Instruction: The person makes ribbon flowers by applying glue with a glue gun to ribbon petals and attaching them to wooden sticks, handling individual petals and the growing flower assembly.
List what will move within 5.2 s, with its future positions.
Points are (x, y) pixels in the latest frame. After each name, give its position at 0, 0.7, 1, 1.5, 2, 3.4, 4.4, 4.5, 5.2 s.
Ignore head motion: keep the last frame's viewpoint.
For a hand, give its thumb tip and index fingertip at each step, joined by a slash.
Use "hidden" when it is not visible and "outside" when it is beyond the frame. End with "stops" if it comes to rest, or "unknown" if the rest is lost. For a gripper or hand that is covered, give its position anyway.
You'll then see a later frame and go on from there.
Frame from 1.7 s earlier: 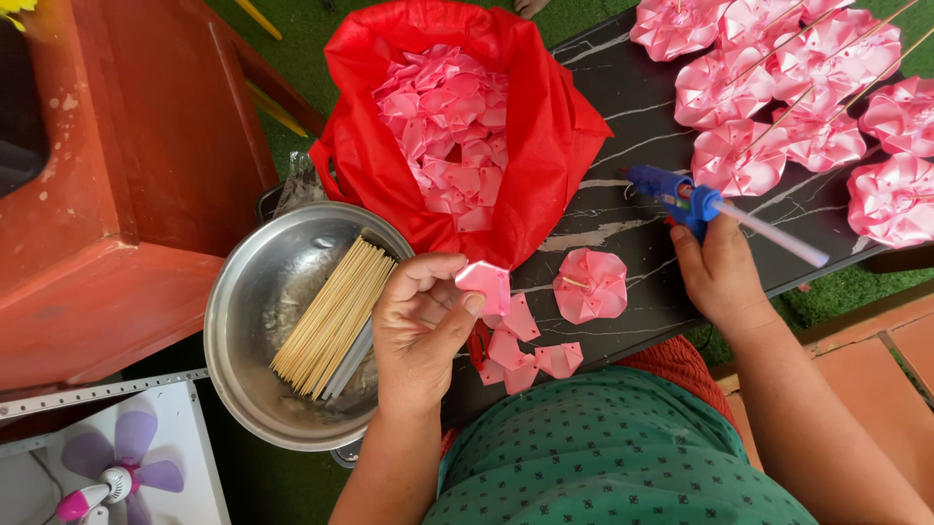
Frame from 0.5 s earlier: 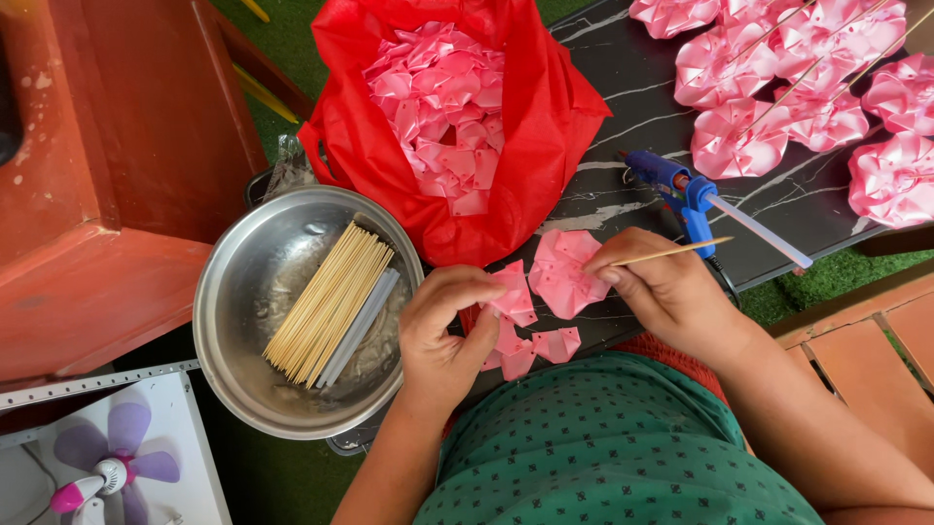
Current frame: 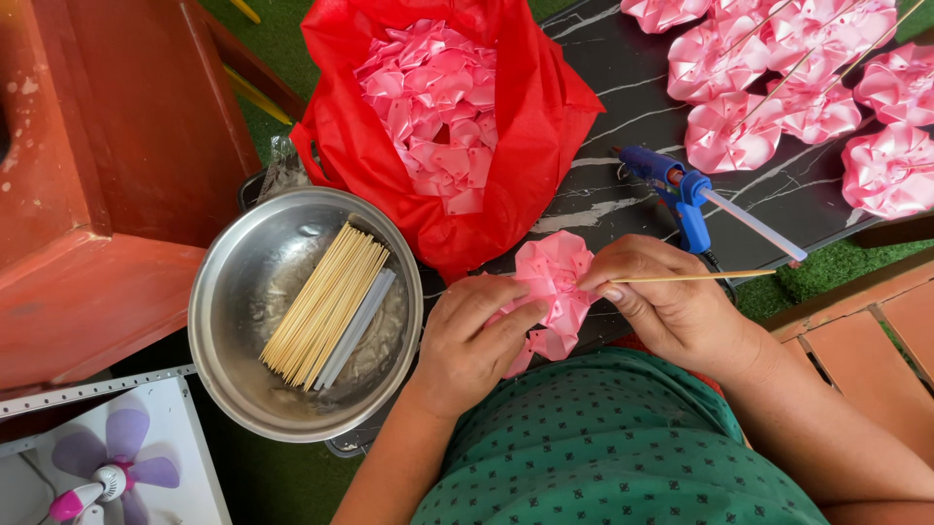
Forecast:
blue hot glue gun: (670, 184) (670, 184) (670, 184) (670, 184) (670, 184) (670, 184) (674, 202) (668, 218) (641, 240)
pink ribbon rose on a wooden skewer: (555, 279) (561, 273) (562, 271) (551, 280) (542, 264) (591, 263) stops
pink ribbon petal: hidden hidden hidden hidden hidden (518, 298) (519, 238) (520, 238) (517, 231)
left hand: (524, 311)/(545, 304) (537, 318)/(554, 306) (541, 318)/(556, 306) (518, 285)/(517, 274) (511, 296)/(505, 267) (523, 312)/(500, 285) (520, 252)/(521, 211) (520, 251)/(524, 208) (515, 246)/(502, 193)
right hand: (605, 277)/(578, 284) (606, 277)/(585, 284) (607, 282)/(584, 285) (601, 318)/(572, 313) (591, 290)/(563, 287) (632, 266)/(625, 242) (672, 238)/(647, 225) (671, 256)/(641, 243) (649, 275)/(636, 266)

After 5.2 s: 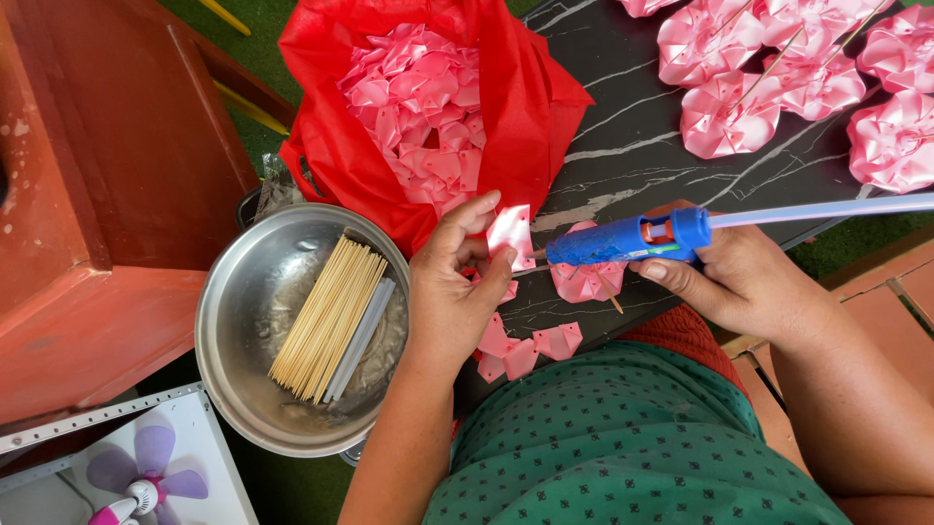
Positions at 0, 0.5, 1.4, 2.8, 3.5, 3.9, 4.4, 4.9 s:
blue hot glue gun: (636, 239) (661, 211) (663, 170) stops
pink ribbon rose on a wooden skewer: (587, 267) (587, 267) (587, 267) (570, 290) (570, 291) (574, 289) (569, 282) (558, 290)
pink ribbon petal: (511, 236) (521, 248) (474, 250) hidden hidden hidden hidden hidden
left hand: (510, 251)/(492, 198) (520, 264)/(502, 206) (479, 262)/(453, 237) (539, 317)/(558, 304) (546, 310)/(553, 292) (558, 324)/(563, 311) (529, 321)/(511, 280) (532, 281)/(525, 285)
right hand: (649, 272)/(636, 262) (668, 243)/(653, 241) (660, 223)/(684, 172) (598, 292)/(584, 292) (589, 295)/(577, 292) (588, 294)/(576, 288) (611, 307)/(591, 301) (588, 320)/(570, 316)

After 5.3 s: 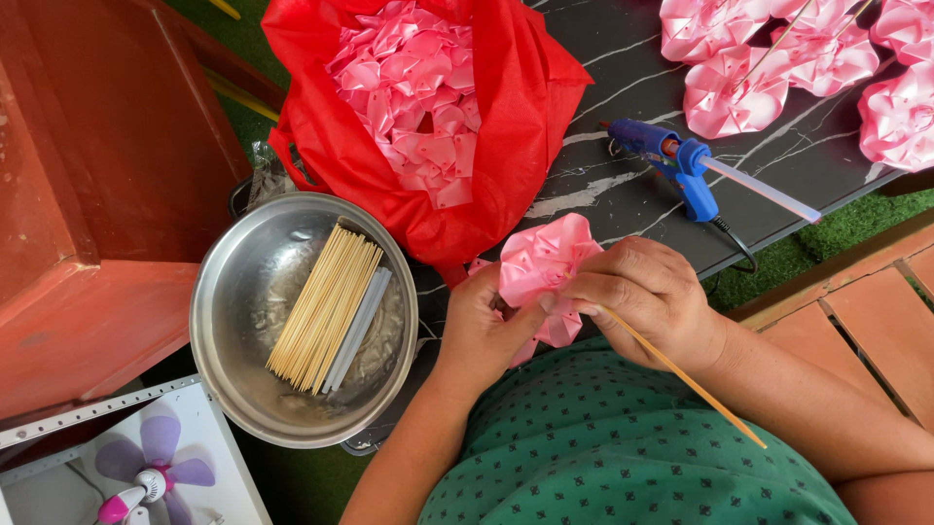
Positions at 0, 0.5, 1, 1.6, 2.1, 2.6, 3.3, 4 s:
pink ribbon rose on a wooden skewer: (549, 265) (543, 257) (616, 214) (624, 199) (606, 179) (610, 202) (615, 226) (567, 244)
left hand: (548, 297)/(539, 287) (504, 288)/(510, 276) (512, 304)/(516, 293) (482, 298)/(494, 331) (497, 292)/(508, 301) (487, 291)/(473, 328) (510, 301)/(508, 308) (475, 282)/(482, 315)
right hand: (586, 297)/(566, 292) (585, 274)/(565, 269) (606, 144)/(600, 172) (623, 140)/(609, 164) (652, 150)/(607, 165) (636, 155)/(563, 162) (625, 188)/(575, 200) (611, 276)/(597, 264)

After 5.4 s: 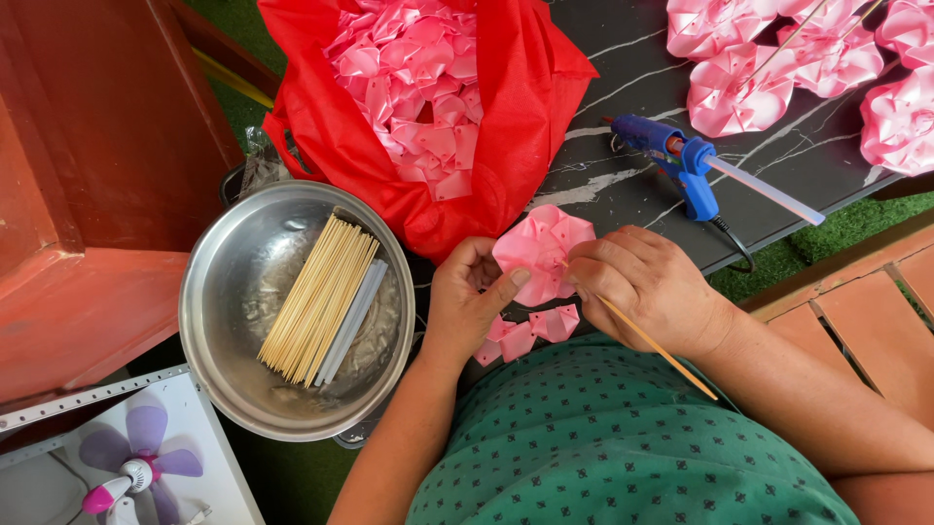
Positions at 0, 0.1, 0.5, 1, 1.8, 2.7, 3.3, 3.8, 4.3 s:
pink ribbon rose on a wooden skewer: (543, 255) (543, 256) (544, 260) (549, 267) (547, 253) (628, 186) (640, 145) (635, 165) (525, 259)
left hand: (526, 273)/(509, 254) (525, 269)/(509, 247) (532, 272)/(537, 242) (542, 283)/(537, 237) (547, 287)/(495, 213) (513, 292)/(516, 294) (486, 276)/(509, 302) (518, 290)/(519, 281) (447, 269)/(476, 251)
right hand: (581, 283)/(570, 274) (580, 283)/(569, 274) (580, 287)/(566, 276) (589, 292)/(571, 278) (581, 285)/(572, 272) (610, 158)/(560, 198) (588, 162)/(554, 189) (608, 174)/(579, 188) (585, 282)/(562, 273)

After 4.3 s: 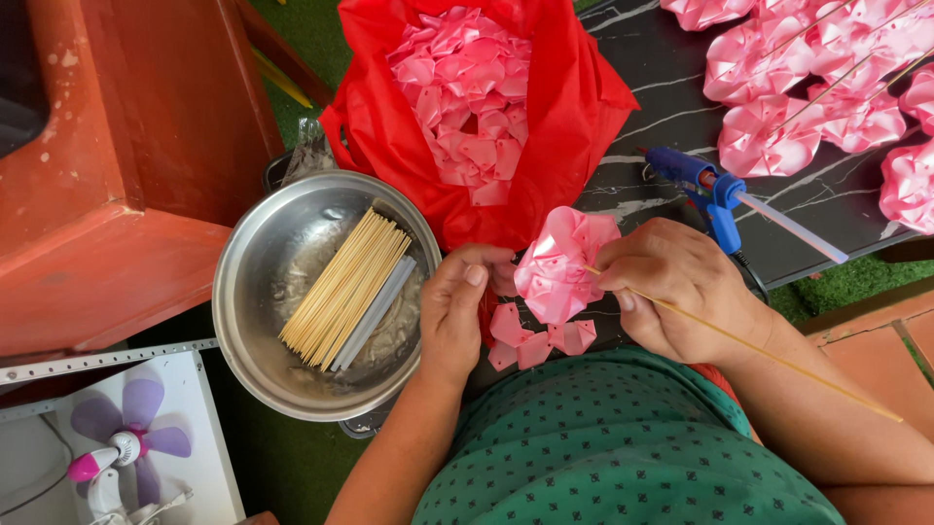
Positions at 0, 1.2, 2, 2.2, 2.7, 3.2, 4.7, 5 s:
blue hot glue gun: (702, 184) (702, 184) (702, 184) (702, 184) (702, 184) (702, 184) (730, 224) (695, 253)
pink ribbon rose on a wooden skewer: (565, 264) (569, 271) (570, 289) (667, 265) (689, 200) (613, 267) (622, 276) (622, 276)
pink ribbon petal: (517, 278) (517, 278) (517, 278) (517, 278) (517, 278) (517, 278) (564, 243) (563, 239)
left hand: (483, 268)/(511, 255) (550, 263)/(542, 273) (495, 230)/(517, 237) (510, 255)/(517, 258) (502, 277)/(505, 324) (531, 298)/(525, 290) (554, 262)/(561, 224) (552, 259)/(562, 219)
right hand: (621, 291)/(599, 280) (603, 304)/(585, 296) (638, 292)/(611, 291) (702, 213)/(687, 213) (677, 192)/(677, 192) (647, 242)/(630, 234) (722, 258)/(686, 239) (699, 285)/(672, 270)

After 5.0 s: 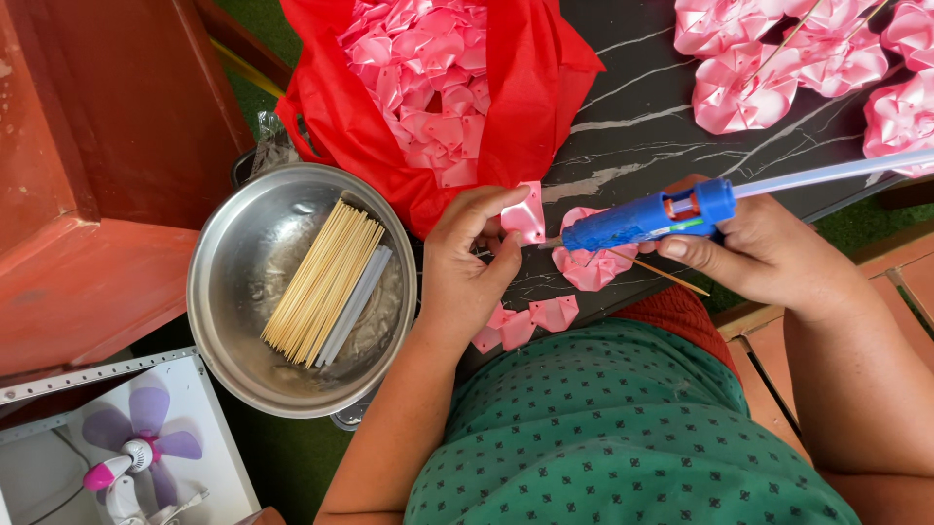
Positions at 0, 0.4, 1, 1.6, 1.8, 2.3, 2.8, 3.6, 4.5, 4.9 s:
blue hot glue gun: (652, 217) (651, 212) (673, 184) (678, 134) stops
pink ribbon rose on a wooden skewer: (594, 251) (594, 251) (594, 251) (594, 251) (594, 251) (589, 244) (552, 253) (557, 253) (541, 255) (539, 232)
pink ribbon petal: (524, 214) (525, 215) (532, 223) (527, 227) (524, 226) (522, 238) (523, 264) hidden hidden hidden
left hand: (520, 235)/(525, 193) (521, 236)/(526, 196) (526, 245)/(526, 204) (522, 248)/(517, 214) (517, 244)/(515, 214) (516, 255)/(513, 228) (529, 281)/(546, 273) (539, 281)/(550, 273) (512, 242)/(520, 248) (541, 276)/(520, 246)
right hand: (671, 250)/(644, 237) (666, 247)/(642, 231) (677, 217)/(662, 212) (671, 164)/(678, 139) (674, 186)/(701, 141) (599, 269)/(603, 255) (583, 259)/(571, 256) (582, 256)/(566, 256) (564, 282)/(548, 276) (565, 255)/(551, 249)

